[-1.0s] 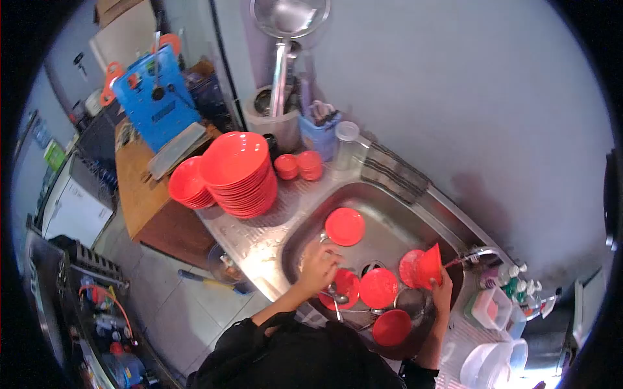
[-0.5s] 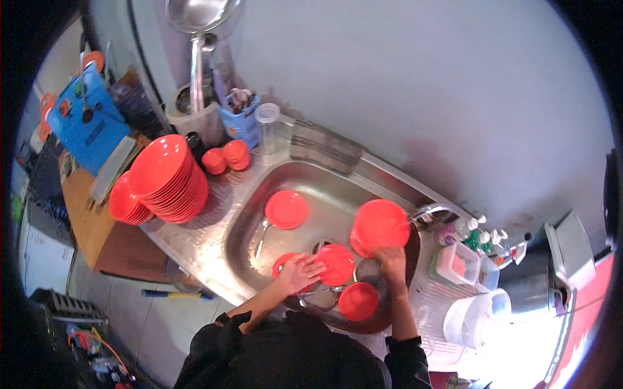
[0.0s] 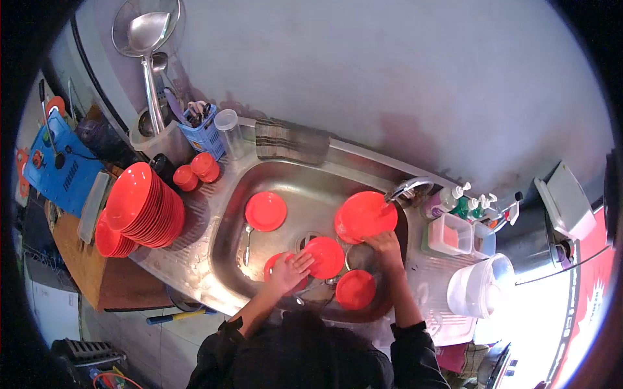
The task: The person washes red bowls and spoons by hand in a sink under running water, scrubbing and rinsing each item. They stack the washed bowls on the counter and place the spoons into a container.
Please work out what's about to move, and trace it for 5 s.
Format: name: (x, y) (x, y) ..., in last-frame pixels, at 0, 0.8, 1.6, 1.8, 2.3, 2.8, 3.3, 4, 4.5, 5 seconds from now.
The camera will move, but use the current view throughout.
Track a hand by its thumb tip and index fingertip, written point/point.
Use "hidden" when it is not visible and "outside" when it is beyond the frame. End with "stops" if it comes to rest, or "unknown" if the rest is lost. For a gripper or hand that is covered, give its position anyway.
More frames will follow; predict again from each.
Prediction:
large red bowl: (368, 216) (330, 268) (303, 265) (280, 263) (274, 268) (254, 273) (264, 269) (322, 247) (311, 243) (291, 264)
left hand: (292, 252)/(306, 252) (307, 259)/(318, 257) (291, 279)/(288, 276) (270, 279)/(268, 277) (264, 285)/(264, 284) (250, 289)/(250, 289) (259, 303)/(263, 298) (303, 277)/(310, 270) (300, 263)/(305, 256) (272, 262)/(278, 257)
right hand: (372, 247)/(365, 239) (366, 294)/(369, 285) (359, 288)/(366, 272) (409, 285)/(419, 275) (349, 242)/(343, 236) (370, 202)/(368, 209) (374, 204)/(369, 203) (346, 245)/(349, 233) (339, 265)/(329, 241) (320, 286)/(312, 267)

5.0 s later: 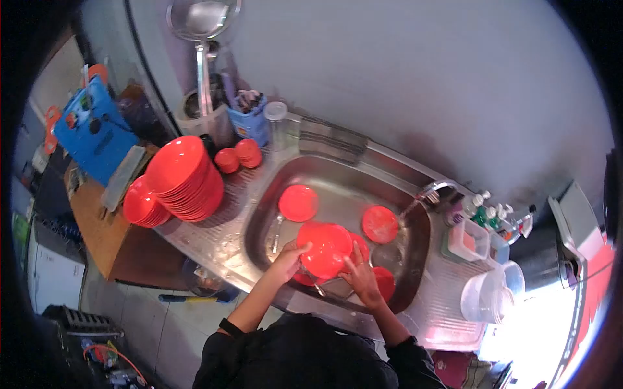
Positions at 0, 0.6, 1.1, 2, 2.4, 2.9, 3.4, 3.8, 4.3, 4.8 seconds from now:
large red bowl: (324, 249) (119, 248) (136, 191) (140, 200) stops
small red plate: (298, 203) (298, 203) (298, 203) (298, 203) (298, 203) (307, 207) (363, 240) (369, 262) (366, 269) (367, 253)
pink sponge: (469, 242) (469, 242) (469, 242) (469, 242) (470, 240) (471, 238) (384, 232) (382, 234) (380, 237) (377, 246)
left hand: (309, 242)/(314, 240) (123, 272)/(125, 266) (135, 211)/(132, 199) (285, 231)/(284, 222) (294, 217)/(287, 220) (299, 209)/(293, 205) (362, 254)/(357, 230) (356, 265)/(355, 241) (358, 269)/(358, 246) (365, 264)/(372, 239)
right hand: (348, 274)/(344, 253) (388, 284)/(396, 266) (427, 281)/(433, 270) (467, 239)/(471, 237) (461, 247)/(461, 248) (480, 233)/(479, 239) (375, 240)/(383, 227) (373, 252)/(374, 241) (370, 253)/(380, 232) (368, 247)/(363, 240)

